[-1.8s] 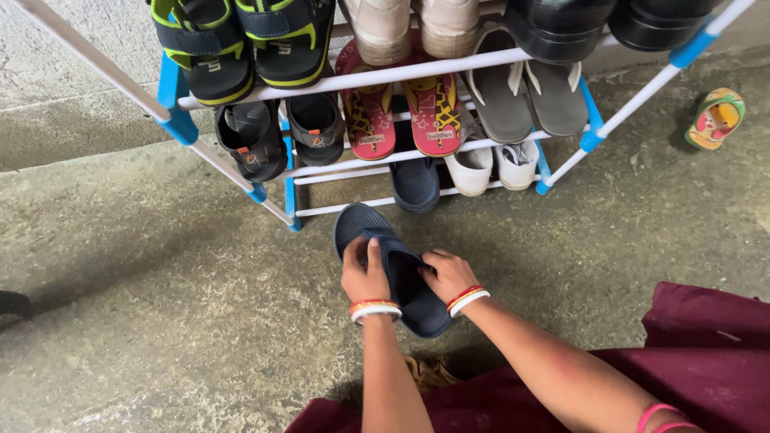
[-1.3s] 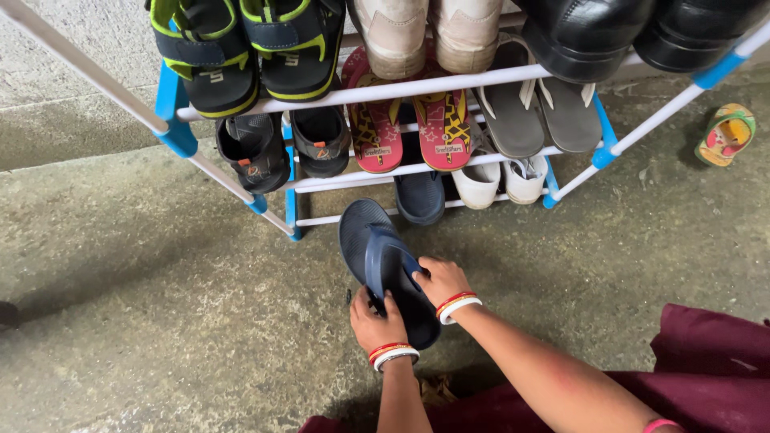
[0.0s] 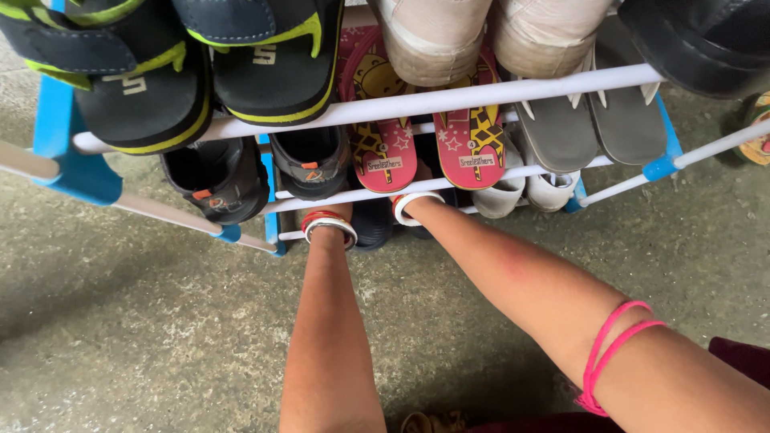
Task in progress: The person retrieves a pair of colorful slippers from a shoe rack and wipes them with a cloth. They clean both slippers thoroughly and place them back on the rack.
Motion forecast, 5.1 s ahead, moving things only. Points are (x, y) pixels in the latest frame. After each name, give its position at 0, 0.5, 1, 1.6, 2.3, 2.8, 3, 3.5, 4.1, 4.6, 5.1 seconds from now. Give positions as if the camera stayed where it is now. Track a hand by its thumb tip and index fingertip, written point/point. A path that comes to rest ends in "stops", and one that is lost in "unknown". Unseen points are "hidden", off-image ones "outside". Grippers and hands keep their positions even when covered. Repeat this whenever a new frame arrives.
colorful slipper with green strap: hidden hidden hidden outside outside outside outside outside outside (733, 294) (455, 327)
colorful slipper with green strap: (757, 130) (757, 130) (757, 130) (757, 130) (757, 130) (757, 130) (757, 130) (740, 165) (691, 175) (710, 268) (578, 354)
left hand: (339, 187)/(336, 183) (339, 189)/(339, 188) (347, 203)/(341, 191) (450, 238)/(461, 224) (676, 258)/(685, 254) (727, 250)/(748, 237) (738, 261)/(759, 228) (698, 245)/(688, 236) (710, 254)/(694, 247) (630, 316)/(615, 308) (426, 327)/(415, 327)
right hand: (385, 170)/(391, 173) (381, 182)/(386, 188) (383, 201)/(392, 197) (555, 279)/(503, 250) outside (764, 292)/(755, 277) (726, 278)/(711, 263) (725, 190)/(755, 161) (690, 197)/(710, 186) (705, 267)/(688, 248) (582, 331)/(552, 321)

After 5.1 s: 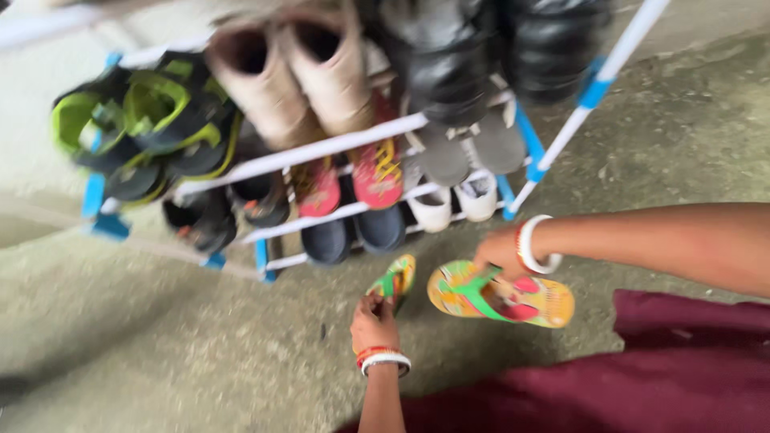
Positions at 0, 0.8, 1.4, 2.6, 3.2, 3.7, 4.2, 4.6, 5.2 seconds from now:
colorful slipper with green strap: (390, 289) (291, 349) (302, 341) (304, 360) stops
colorful slipper with green strap: (500, 295) (379, 281) (364, 282) (364, 274) (366, 271) (372, 283) (349, 272) (326, 275) (346, 282)
brown cloth: (395, 368) (395, 368) hidden (392, 289) (371, 271) (402, 301) (415, 314) (364, 307) (371, 321)
left hand: (387, 300)/(378, 302) (336, 314)/(334, 315) (351, 305)/(346, 302) (370, 285)/(350, 273) (380, 283)/(354, 270) (365, 284)/(355, 277) (340, 271)/(335, 269) (311, 274)/(308, 269) (332, 280)/(328, 277)
right hand: (507, 276)/(485, 274) (391, 281)/(390, 265) (400, 377)/(383, 353) (417, 294)/(393, 273) (396, 277)/(373, 257) (419, 301)/(399, 283) (406, 298)/(389, 279) (378, 303)/(353, 275) (383, 312)/(354, 267)

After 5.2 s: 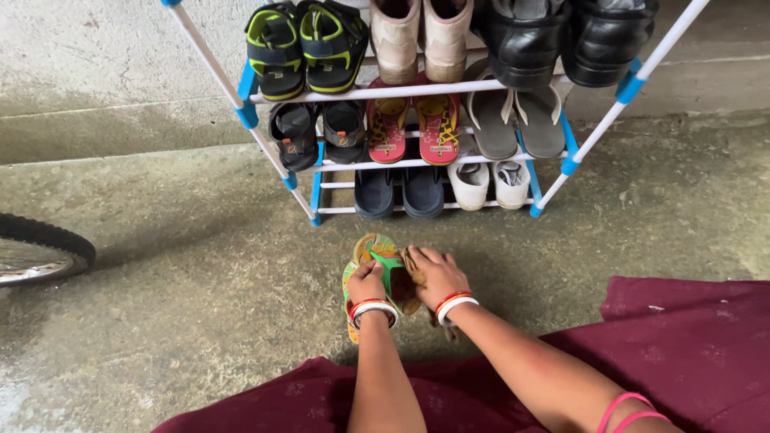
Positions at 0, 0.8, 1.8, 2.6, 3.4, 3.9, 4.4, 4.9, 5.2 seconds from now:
colorful slipper with green strap: (387, 271) (381, 255) (383, 261) (378, 271) (388, 271) (399, 268) (404, 267) (403, 262) (394, 260)
brown cloth: (416, 277) (400, 283) (392, 292) (418, 270) (413, 266) (416, 254) (412, 250) (410, 245) (423, 234)
left hand: (379, 263)/(376, 260) (379, 256)/(377, 252) (362, 251)/(377, 249) (370, 261)/(366, 259) (385, 260)/(380, 256) (399, 267)/(394, 260) (402, 265)/(396, 258) (400, 262)/(393, 254) (390, 255)/(386, 250)
right hand: (420, 286)/(410, 243) (400, 295)/(390, 255) (408, 316)/(381, 283) (425, 292)/(416, 256) (417, 287)/(413, 266) (416, 276)/(420, 257) (412, 270)/(415, 250) (412, 265)/(413, 243) (418, 252)/(425, 229)

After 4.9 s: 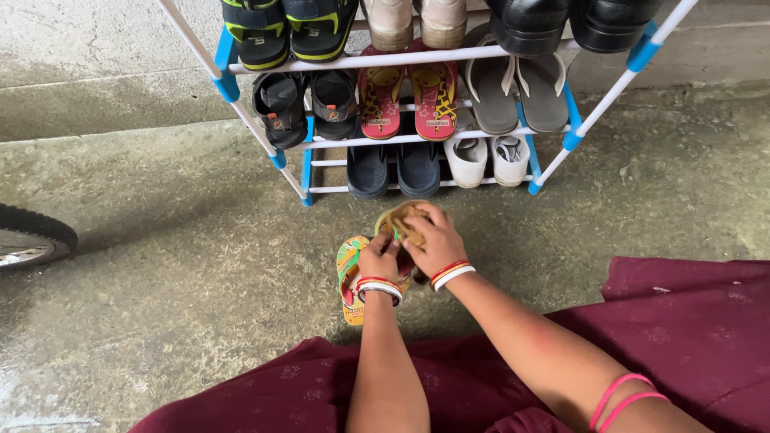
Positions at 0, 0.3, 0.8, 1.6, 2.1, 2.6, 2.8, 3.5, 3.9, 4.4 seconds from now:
colorful slipper with green strap: (398, 242) (389, 240) (375, 234) (375, 235) (377, 233) (376, 220) (380, 218) (367, 203) stops
brown cloth: (405, 224) (419, 212) (411, 216) (406, 234) (401, 227) (403, 214) (421, 203) (391, 199) (406, 187) (406, 187)
left hand: (395, 242)/(388, 234) (385, 235)/(381, 230) (364, 226)/(363, 222) (363, 219)/(374, 224) (355, 213)/(374, 215) (345, 204)/(372, 203) (339, 202)/(366, 202) (335, 192)/(371, 187) (337, 181)/(364, 179) (334, 181)/(364, 185)
right hand: (407, 245)/(408, 222) (414, 231)/(421, 207) (407, 235)/(411, 209) (412, 254)/(405, 227) (404, 249)/(399, 223) (402, 237)/(402, 209) (411, 222)/(420, 195) (388, 224)/(392, 194) (396, 213)/(406, 181) (397, 213)/(406, 181)

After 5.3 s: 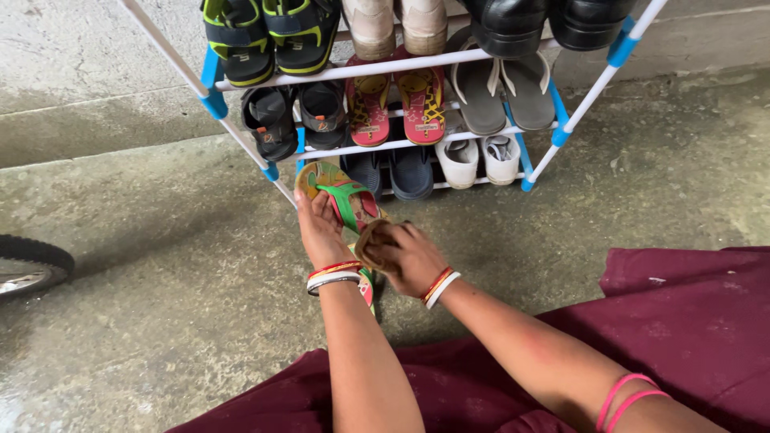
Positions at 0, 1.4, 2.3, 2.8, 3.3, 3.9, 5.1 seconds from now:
colorful slipper with green strap: (344, 201) (355, 205) (357, 218) (355, 215) (367, 220) stops
brown cloth: (374, 247) (385, 218) (391, 206) (401, 205) (399, 188) (394, 198) (397, 191)
left hand: (295, 196)/(325, 189) (328, 199)/(337, 190) (340, 208)/(345, 200) (342, 207)/(340, 201) (362, 210)/(356, 207) (364, 216)/(357, 211) (365, 209)/(356, 206)
right hand: (379, 264)/(363, 246) (384, 243)/(382, 219) (385, 228)/(387, 195) (395, 226)/(398, 193) (394, 211)/(395, 183) (400, 222)/(392, 201) (400, 218)/(397, 196)

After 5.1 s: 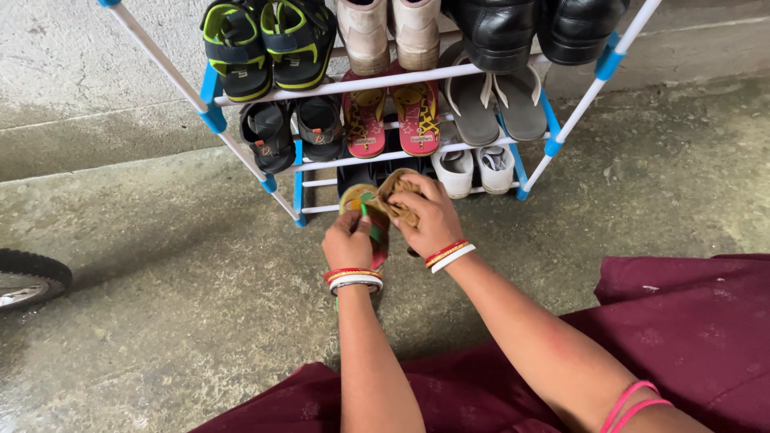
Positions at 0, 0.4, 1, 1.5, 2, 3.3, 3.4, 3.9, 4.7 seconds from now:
colorful slipper with green strap: (369, 225) (363, 222) (360, 213) (343, 207) (346, 215) (367, 214) (366, 207) (358, 220) (352, 210)
brown cloth: (397, 198) (400, 209) (402, 200) (386, 248) (404, 248) (402, 256) (403, 248) (392, 262) (381, 202)
left hand: (365, 216)/(357, 213) (349, 209)/(353, 207) (332, 196)/(348, 205) (308, 203)/(324, 193) (325, 205)/(327, 200) (337, 228)/(322, 232) (344, 231)/(332, 237) (335, 225)/(343, 221) (372, 228)/(371, 223)
right hand: (400, 225)/(397, 203) (400, 227)/(396, 203) (397, 222)/(401, 185) (392, 264)/(376, 249) (405, 265)/(398, 242) (384, 248)/(386, 213) (386, 240)/(386, 204) (377, 256)/(375, 220) (380, 230)/(379, 194)

